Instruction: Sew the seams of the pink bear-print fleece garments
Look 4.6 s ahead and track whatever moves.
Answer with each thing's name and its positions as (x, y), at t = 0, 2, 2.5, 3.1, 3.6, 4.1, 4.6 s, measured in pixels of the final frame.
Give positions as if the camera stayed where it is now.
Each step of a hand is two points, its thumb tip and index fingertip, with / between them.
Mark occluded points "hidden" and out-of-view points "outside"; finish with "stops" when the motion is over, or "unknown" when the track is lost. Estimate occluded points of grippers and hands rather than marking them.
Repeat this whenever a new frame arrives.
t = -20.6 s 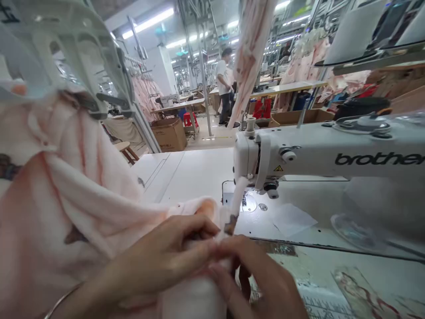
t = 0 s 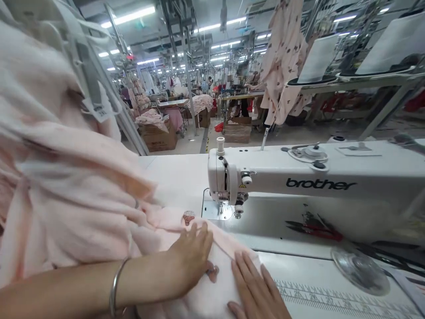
pink bear-print fleece garment: (126, 222) (131, 206) (131, 206) (131, 206) (131, 206) (131, 206) (148, 212)
small white fabric label: (102, 113) hidden (123, 122) (216, 239) (218, 240) (208, 224) (216, 218)
left hand: (210, 261)/(210, 233) (130, 131)/(134, 124) (110, 118)/(111, 118) (214, 249)/(209, 252) (216, 234)/(210, 236) (202, 218)/(198, 222) (213, 216)/(214, 217)

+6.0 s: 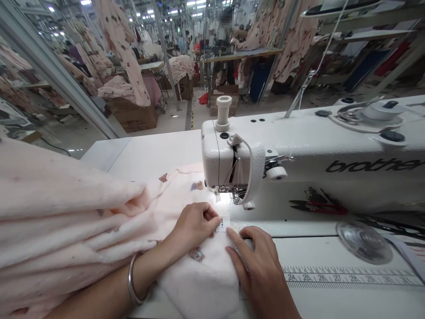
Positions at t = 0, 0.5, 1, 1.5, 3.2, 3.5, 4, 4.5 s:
pink bear-print fleece garment: (133, 226) (131, 227) (128, 225) (128, 228) (130, 210) (129, 210) (130, 210) (130, 207)
small white fabric label: (223, 222) (223, 221) (223, 221) (225, 224) (217, 202) stops
left hand: (221, 218)/(218, 223) (219, 219)/(217, 224) (220, 218)/(218, 222) (213, 260)/(225, 234) (208, 238)/(218, 215) (206, 235)/(219, 211) (206, 231)/(216, 208) (206, 230)/(217, 209)
right hand: (235, 247)/(229, 231) (234, 246)/(229, 231) (235, 247)/(230, 232) (234, 247)/(229, 231) (245, 218)/(224, 202) (239, 225)/(220, 207) (240, 222)/(218, 205) (244, 227)/(220, 206)

